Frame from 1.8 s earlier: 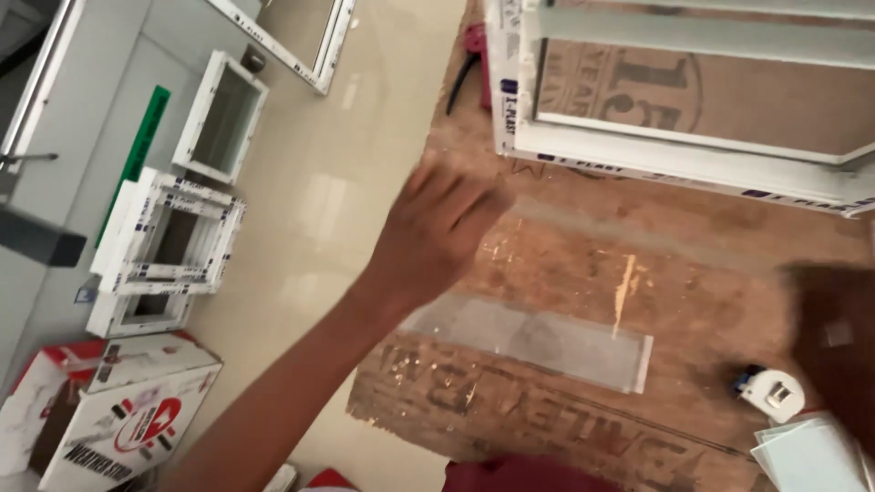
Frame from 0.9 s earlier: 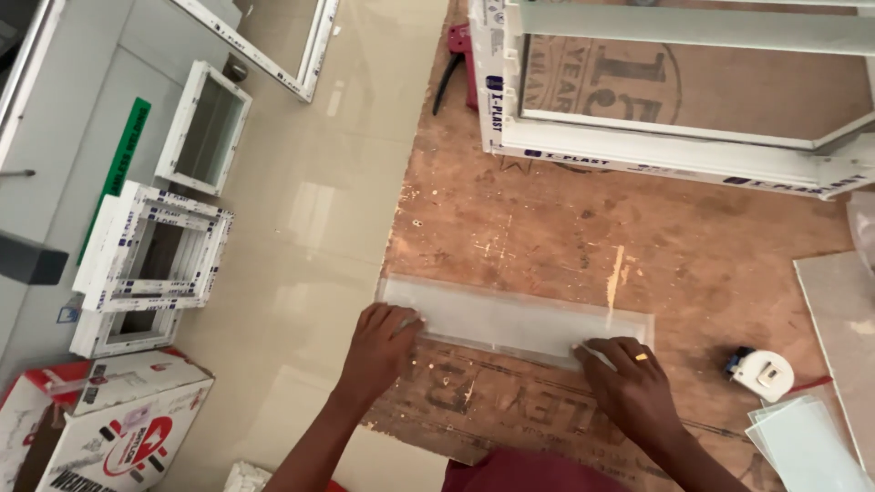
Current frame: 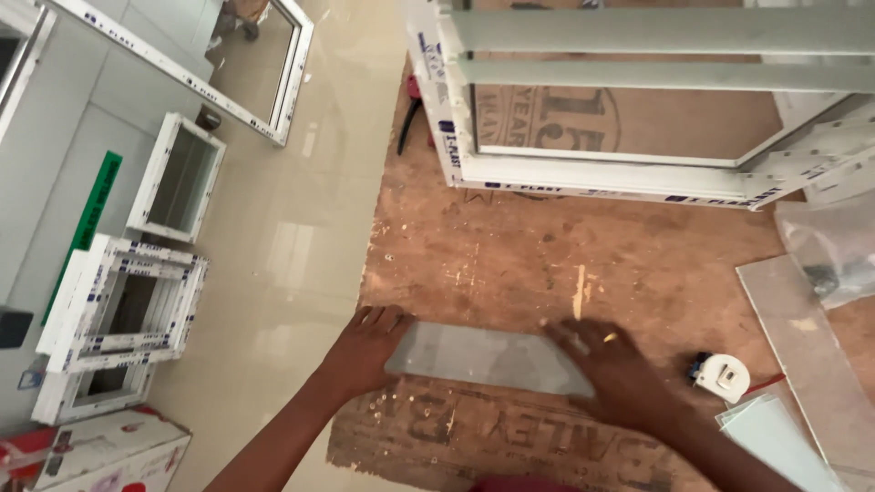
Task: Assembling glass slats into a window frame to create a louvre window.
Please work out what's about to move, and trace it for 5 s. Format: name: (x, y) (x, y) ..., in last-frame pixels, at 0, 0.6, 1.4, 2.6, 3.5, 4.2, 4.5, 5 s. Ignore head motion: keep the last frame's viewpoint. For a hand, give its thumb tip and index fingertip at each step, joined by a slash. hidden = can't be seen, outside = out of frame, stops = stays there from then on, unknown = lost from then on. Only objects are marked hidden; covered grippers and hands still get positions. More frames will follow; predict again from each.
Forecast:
long frosted glass slat: (649, 72) (654, 77) (682, 117) (496, 364) (490, 369) stops
long frosted glass slat: (656, 30) (656, 30) (656, 30) (656, 30) (673, 53) (673, 40) (674, 38) (711, 10)
left hand: (401, 378)/(414, 314) (501, 87)/(525, 47) (484, 119)/(508, 93) (410, 389)/(414, 327) (627, 115)/(587, 103) (727, 19)/(681, 73) (728, 24)/(657, 51) (861, 18)/(734, 37)
right hand: (574, 389)/(553, 317) (839, 88)/(842, 65) unknown

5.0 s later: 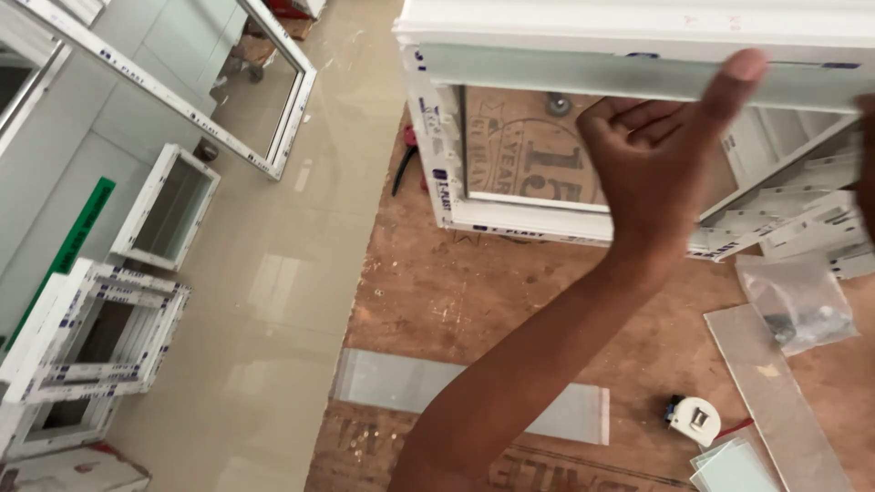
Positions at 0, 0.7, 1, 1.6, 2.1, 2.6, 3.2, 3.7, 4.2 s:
long frosted glass slat: (649, 75) (501, 367) (500, 382) (485, 382) (478, 390) (457, 386) stops
left hand: (735, 87)/(662, 96) (488, 432)/(485, 397) (400, 446)/(402, 425) (349, 371)/(330, 355) (343, 370)/(342, 366) (341, 371)/(330, 361) (322, 378)/(344, 345) (315, 399)/(342, 337) (333, 365)/(338, 357)

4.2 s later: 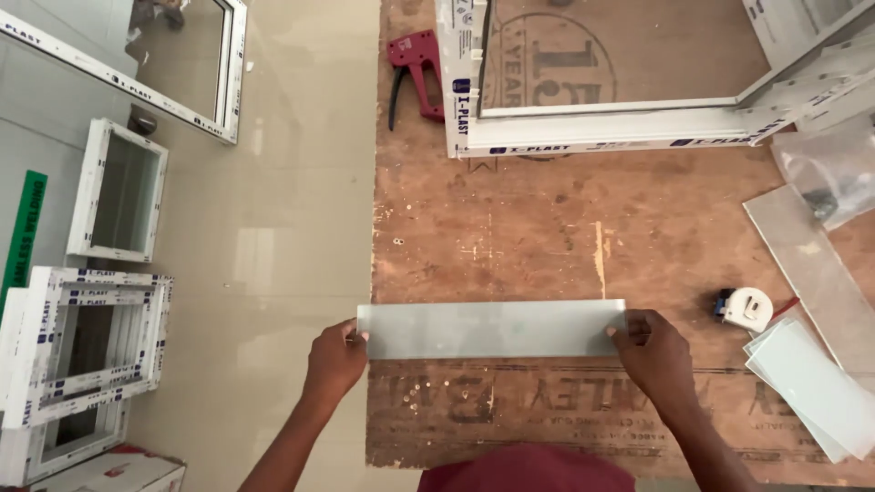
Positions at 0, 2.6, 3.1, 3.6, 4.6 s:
long frosted glass slat: (492, 329) hidden hidden outside (443, 48)
red staple gun: (417, 71) (417, 71) (476, 48) outside outside
right hand: (611, 331)/(626, 321) (381, 129)/(416, 106) (439, 65)/(465, 46) (404, 109)/(416, 107) (318, 172)/(341, 170)

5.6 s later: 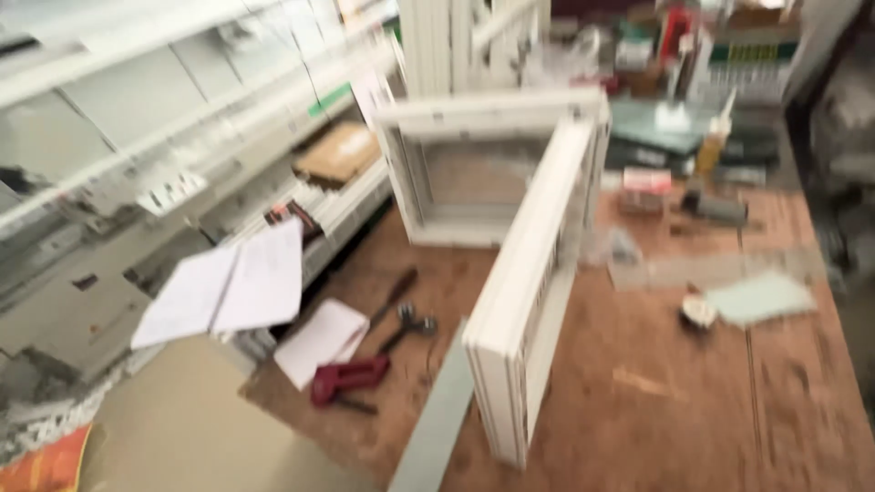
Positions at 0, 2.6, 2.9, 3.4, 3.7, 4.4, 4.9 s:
white tape measure: (699, 313) (699, 313) (699, 313) (676, 308) (676, 276) (671, 212) (671, 219)
red pencil: hidden hidden (709, 268) (696, 276) (697, 246) (697, 237) (697, 231)
stack of short frosted glass pieces: (759, 297) (759, 297) (759, 297) (734, 288) (732, 290) (743, 298) (733, 298)
left hand: (405, 448)/(399, 436) (716, 434)/(666, 426) (731, 304)/(695, 288) (698, 297)/(678, 286) (696, 269)/(679, 253) (695, 221)/(687, 194) (729, 331)/(703, 337)

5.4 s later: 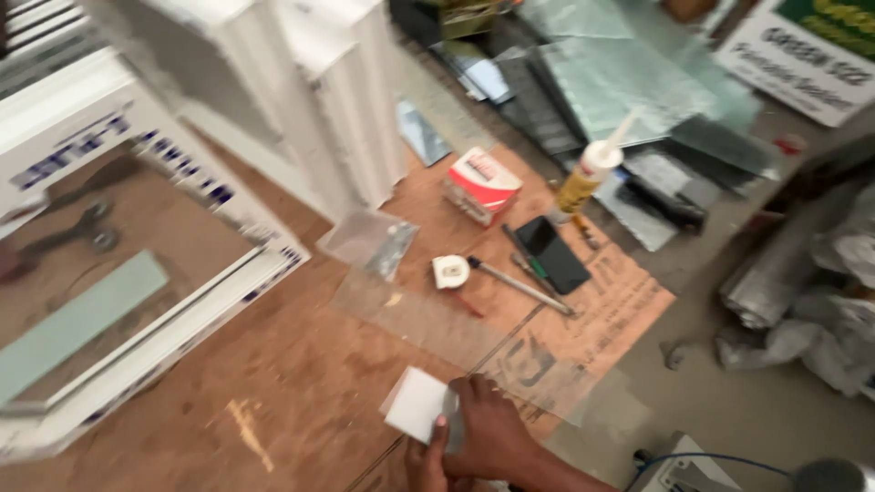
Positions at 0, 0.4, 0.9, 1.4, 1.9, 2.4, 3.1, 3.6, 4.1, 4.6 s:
stack of short frosted glass pieces: (427, 407) (468, 388) (591, 363) (666, 300) (693, 215) (689, 189) (694, 173) (726, 157) stops
left hand: (443, 420)/(440, 406) (466, 396)/(465, 380) (552, 362)/(552, 341) (622, 293)/(603, 284) (680, 208)/(649, 204) (708, 208)/(651, 228) (714, 198)/(654, 219) (782, 148)/(735, 147) (753, 154)/(722, 144) (751, 149)/(716, 151)
right hand: (444, 450)/(456, 387) (495, 451)/(501, 358) (634, 425)/(598, 339) (701, 358)/(662, 283) (708, 276)/(693, 218) (706, 229)/(687, 183) (721, 203)/(698, 170) (758, 137)/(756, 114) (770, 129)/(752, 114) (750, 133)/(743, 128)

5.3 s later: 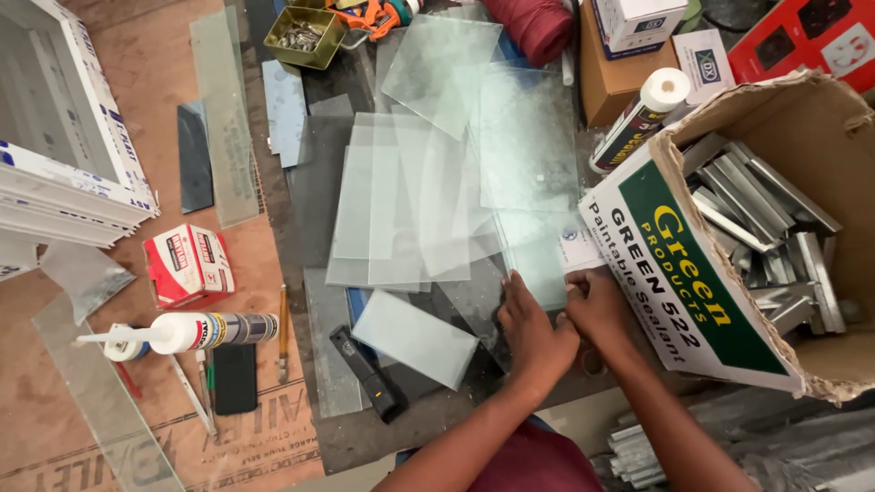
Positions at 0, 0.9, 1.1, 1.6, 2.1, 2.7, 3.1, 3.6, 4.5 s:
stack of long greenish glass slats: (526, 202) (526, 202) (536, 200) (531, 198) (522, 199) (497, 244) (501, 259) (498, 270) (499, 319)
left hand: (564, 317)/(512, 277) (546, 300)/(512, 274) (541, 294)/(508, 274) (542, 290)/(512, 282) (533, 293)/(509, 282) (504, 339)/(488, 322) (509, 372)/(492, 352) (519, 356)/(511, 348) (519, 421)/(510, 404)
right hand: (568, 287)/(571, 279) (559, 268)/(574, 280) (555, 269)/(572, 280) (552, 275)/(558, 290) (546, 281)/(548, 294) (523, 328)/(523, 330) (527, 360)/(527, 360) (538, 361)/(540, 367) (565, 285)/(571, 281)

